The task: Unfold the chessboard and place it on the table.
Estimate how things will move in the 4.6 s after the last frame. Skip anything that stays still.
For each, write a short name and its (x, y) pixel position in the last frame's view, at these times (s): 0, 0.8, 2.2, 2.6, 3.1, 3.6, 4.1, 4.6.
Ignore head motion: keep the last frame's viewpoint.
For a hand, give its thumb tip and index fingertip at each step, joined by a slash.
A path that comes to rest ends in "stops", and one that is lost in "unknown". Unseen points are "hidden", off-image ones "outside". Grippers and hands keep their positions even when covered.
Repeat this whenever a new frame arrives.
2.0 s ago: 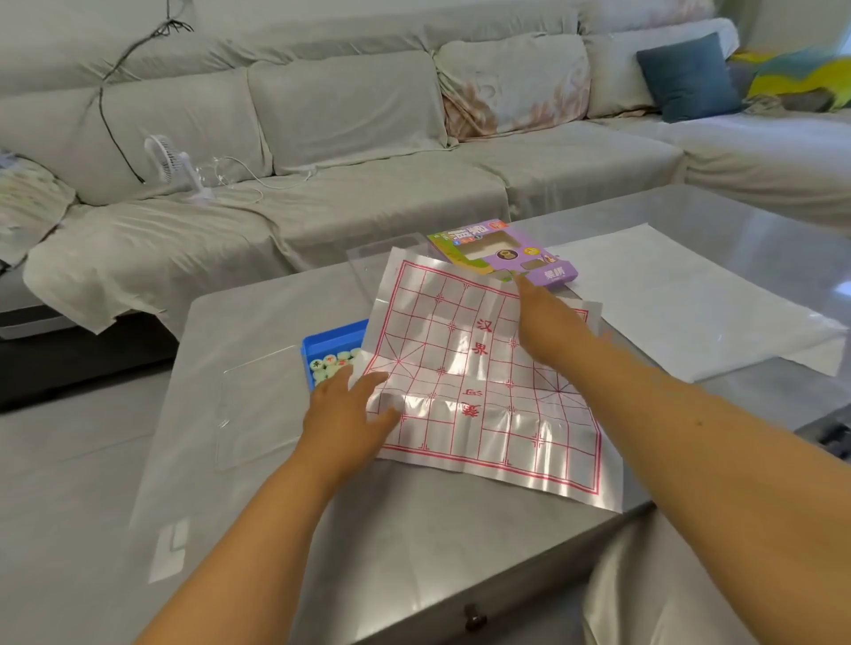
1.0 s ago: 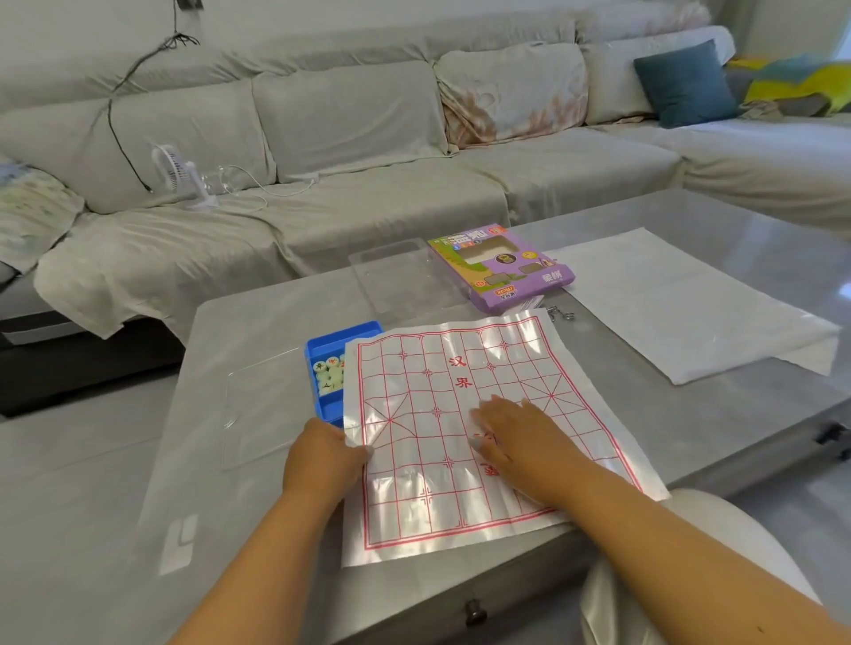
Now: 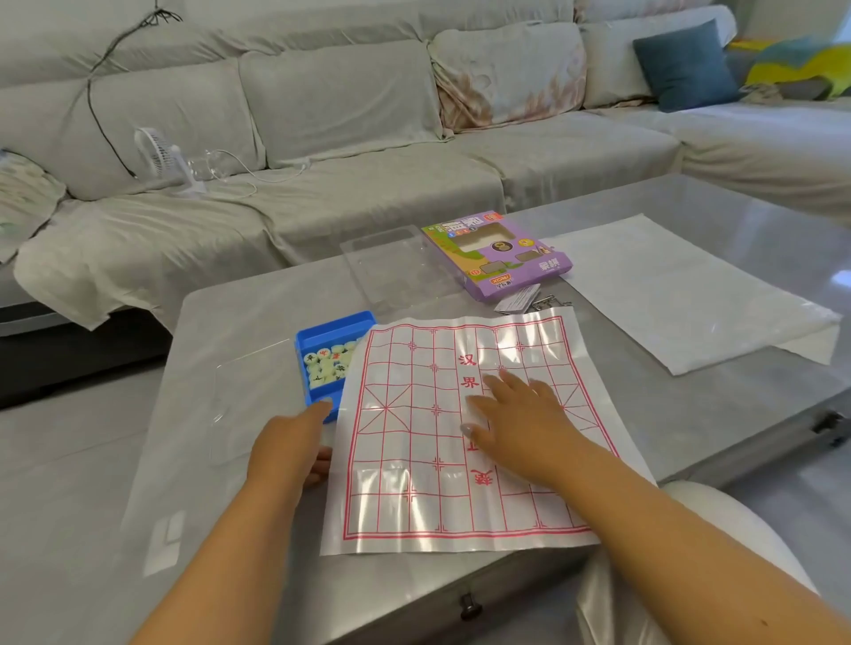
white and red plastic chessboard sheet: (472, 415) (484, 412) (455, 405) stops
blue plastic box with clear hinged lid: (327, 362) (331, 362) (288, 377) (255, 392) (257, 412) (239, 410) (201, 420) (195, 430)
left hand: (324, 400)/(318, 427) (334, 401)/(318, 390) (273, 419)/(273, 420) (240, 437)/(241, 442) (249, 454)/(250, 449) (181, 448)/(198, 486) (148, 444)/(156, 439) (137, 444)/(157, 443)
right hand: (463, 424)/(466, 393) (454, 433)/(476, 381) (435, 434)/(458, 381) (406, 450)/(434, 393) (322, 427)/(337, 384) (287, 433)/(304, 433) (258, 385)/(264, 370) (219, 396)/(239, 382)

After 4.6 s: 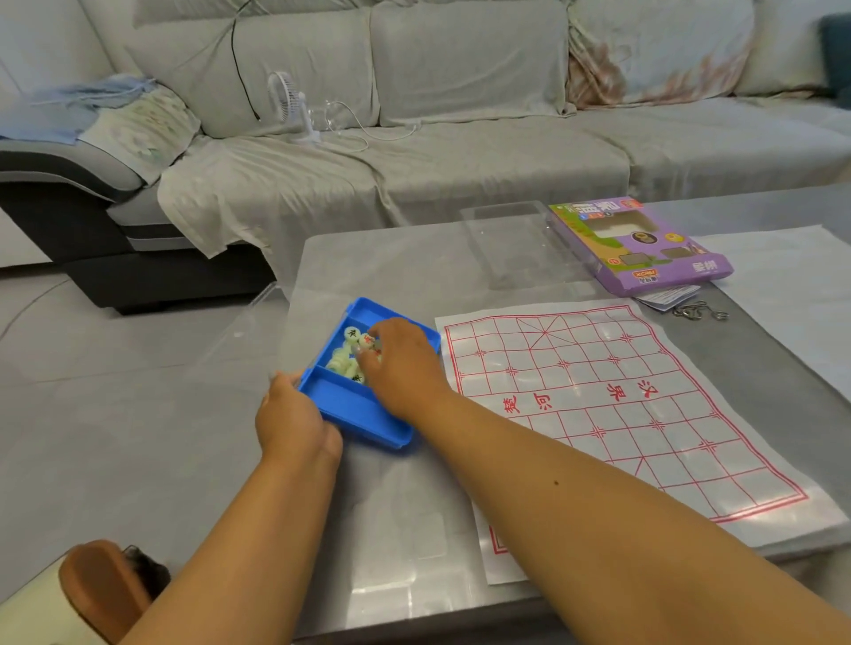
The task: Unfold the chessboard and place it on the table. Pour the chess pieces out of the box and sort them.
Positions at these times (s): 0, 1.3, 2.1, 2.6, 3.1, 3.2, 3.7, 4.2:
blue plastic box with clear hinged lid: (356, 370) (349, 367) (339, 342) (342, 341) stops
handful of round cream chess pieces: hidden (342, 336) hidden hidden (407, 431) stops
left hand: (285, 371)/(305, 374) (294, 378)/(311, 368) (262, 372)/(292, 354) (266, 368)/(296, 353) (269, 367)/(297, 353) (268, 368)/(293, 354) (268, 365)/(295, 353) (286, 365)/(301, 351)
right hand: (361, 341)/(374, 331) (336, 327)/(354, 343) (364, 412)/(373, 405) (358, 426)/(367, 420) (456, 353)/(423, 365) (457, 353)/(424, 364) (338, 448)/(362, 427) (376, 307)/(383, 307)

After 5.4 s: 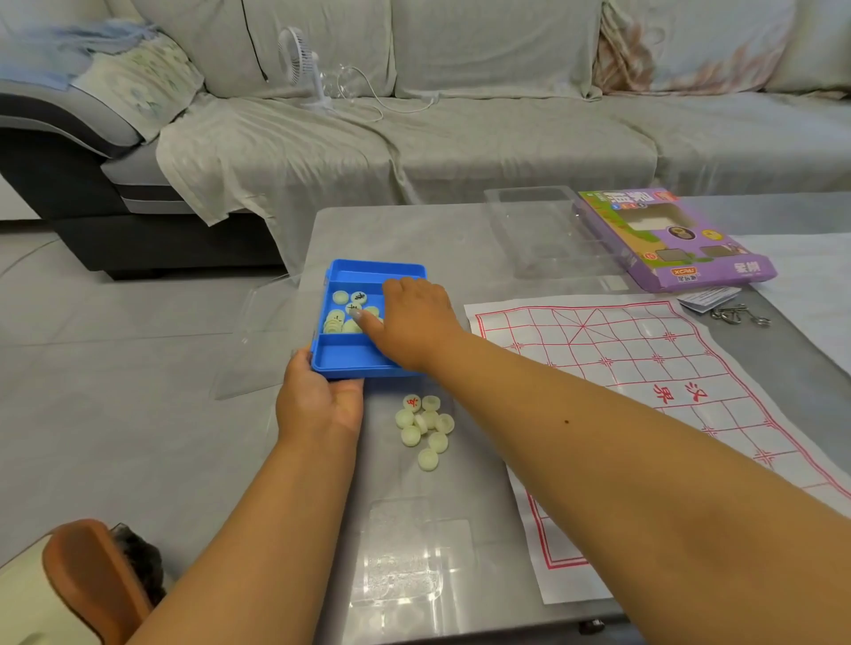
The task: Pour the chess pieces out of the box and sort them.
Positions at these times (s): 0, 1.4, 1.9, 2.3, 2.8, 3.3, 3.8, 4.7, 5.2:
blue plastic box with clear hinged lid: (362, 321) (373, 330) (379, 321) (333, 316) (334, 316) (347, 307) (354, 304) (360, 302) (363, 304)
handful of round cream chess pieces: hidden (344, 321) (399, 263) (402, 311) (405, 377) stops
left hand: (319, 341)/(330, 327) (328, 338)/(339, 326) (322, 340)/(330, 327) (283, 349)/(283, 333) (280, 345)/(286, 331) (292, 337)/(300, 321) (302, 333)/(314, 313) (307, 331)/(316, 315) (315, 332)/(328, 314)
right hand: (355, 307)/(388, 295) (342, 298)/(370, 319) (381, 254)/(403, 274) (404, 338)/(421, 352) (440, 308)/(411, 335) (403, 275)/(391, 272) (376, 297)/(384, 293) (401, 284)/(394, 278) (369, 296)/(373, 268)

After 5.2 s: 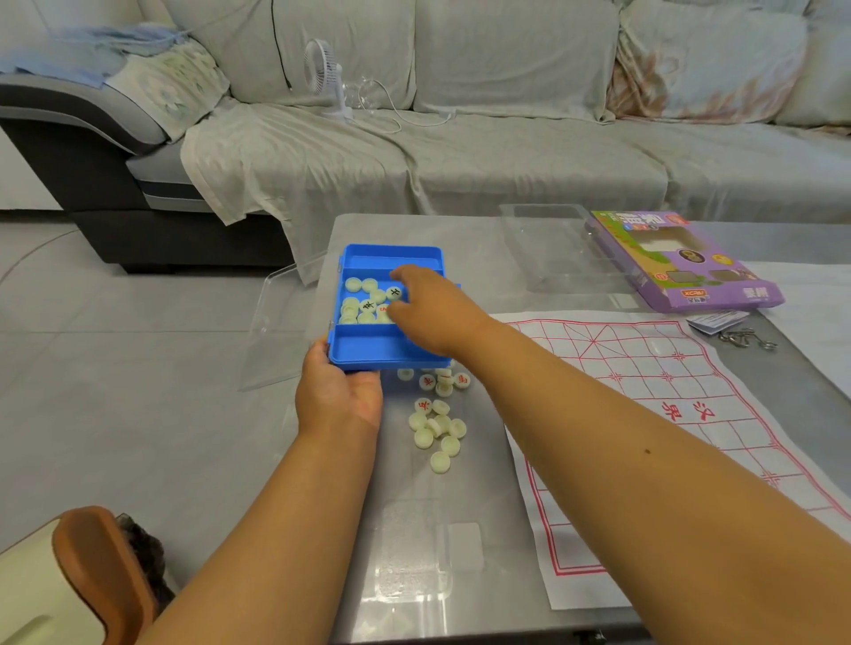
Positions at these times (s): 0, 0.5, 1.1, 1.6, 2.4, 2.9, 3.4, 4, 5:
blue plastic box with clear hinged lid: (383, 307) (399, 316) (395, 316) (394, 315) (347, 313) (352, 314) (366, 307) (380, 305) (393, 316)
left hand: (336, 332)/(349, 315) (343, 337)/(359, 316) (343, 338)/(352, 318) (338, 336)/(350, 316) (300, 345)/(299, 328) (304, 343)/(304, 326) (321, 331)/(325, 313) (332, 332)/(339, 315) (338, 339)/(350, 321)
right hand: (391, 300)/(394, 273) (338, 303)/(364, 298) (340, 301)/(364, 319) (334, 293)/(366, 309) (426, 313)/(436, 323) (466, 284)/(443, 287) (400, 294)/(412, 320) (415, 296)/(420, 307) (335, 319)/(355, 305)

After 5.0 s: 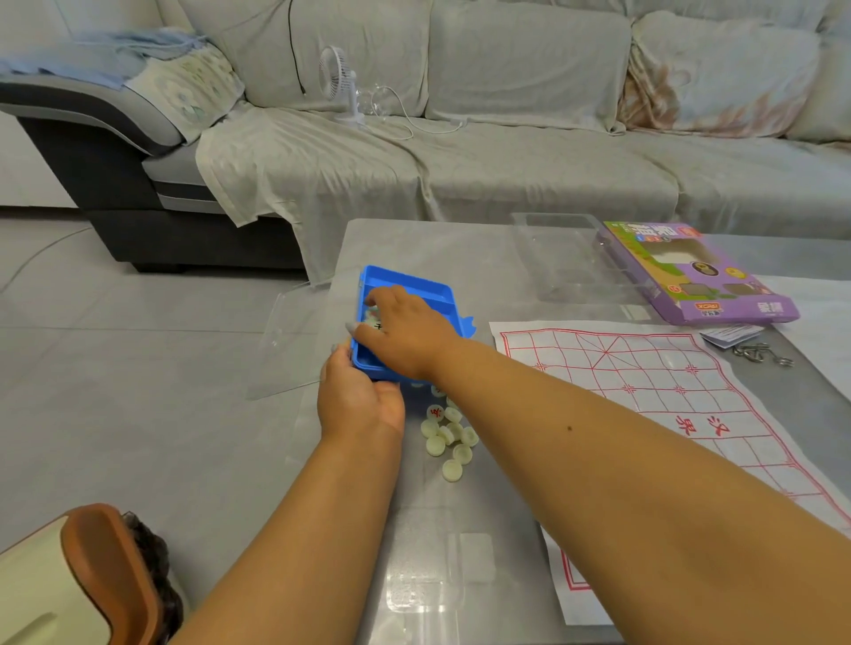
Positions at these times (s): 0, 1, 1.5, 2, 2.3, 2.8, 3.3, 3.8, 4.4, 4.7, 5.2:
blue plastic box with clear hinged lid: (407, 322) (400, 323) (391, 319) (353, 315) (355, 315) (353, 314) (305, 303) (356, 300) (370, 302) (334, 300) (366, 302)
handful of round cream chess pieces: hidden hidden hidden hidden (431, 325) (440, 343) stops
left hand: (351, 343)/(364, 326) (350, 346)/(353, 332) (346, 341)/(348, 322) (306, 347)/(307, 331) (309, 344)/(311, 328) (305, 346)/(308, 328) (261, 342)/(259, 319) (310, 332)/(321, 309) (321, 329)/(325, 310) (287, 334)/(283, 320) (315, 328)/(319, 317)
right hand: (349, 323)/(369, 309) (355, 307)/(369, 326) (384, 261)/(406, 280) (437, 322)/(448, 337) (428, 319)/(424, 339) (459, 295)/(425, 313) (400, 355)/(374, 343) (365, 296)/(384, 295) (372, 255)/(409, 286) (428, 305)/(450, 335) (454, 251)/(437, 251)

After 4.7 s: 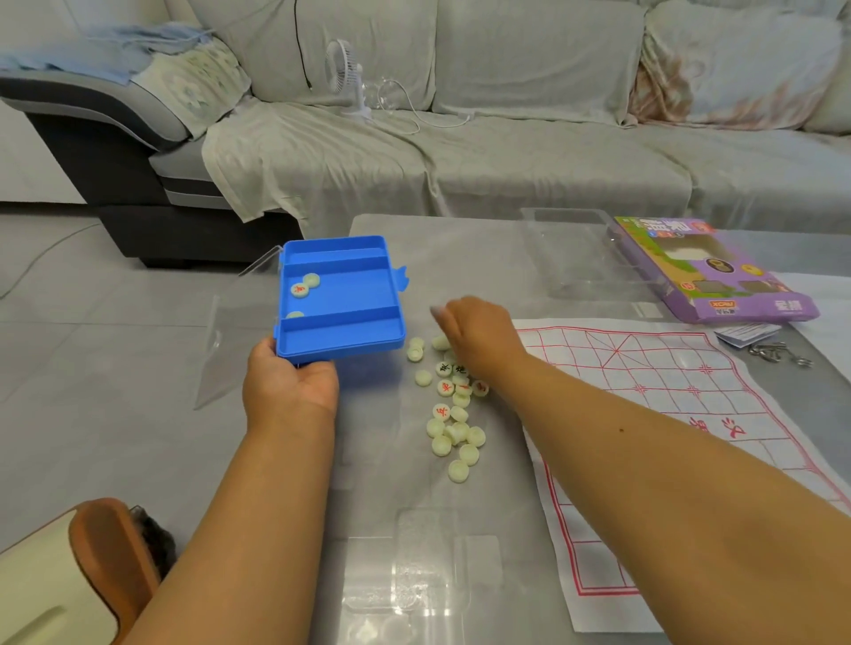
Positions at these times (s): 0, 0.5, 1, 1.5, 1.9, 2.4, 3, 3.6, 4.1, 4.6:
blue plastic box with clear hinged lid: (339, 297) (371, 299) (408, 303) (405, 305) (404, 310) (398, 310) (400, 308) (347, 302) (372, 296) (379, 296)
left hand: (292, 331)/(287, 317) (319, 326)/(323, 314) (349, 325)/(362, 308) (342, 331)/(361, 308) (344, 332)/(358, 312) (340, 333)/(351, 314) (340, 333)/(353, 313) (300, 332)/(296, 324) (323, 323)/(330, 303) (329, 323)/(332, 307)
right hand: (434, 303)/(456, 333) (460, 247)/(444, 247) (376, 292)/(368, 306) (340, 303)/(373, 317) (345, 298)/(387, 331) (353, 298)/(378, 314) (340, 318)/(382, 323) (430, 334)/(444, 356) (381, 291)/(415, 311) (413, 246)/(450, 291)

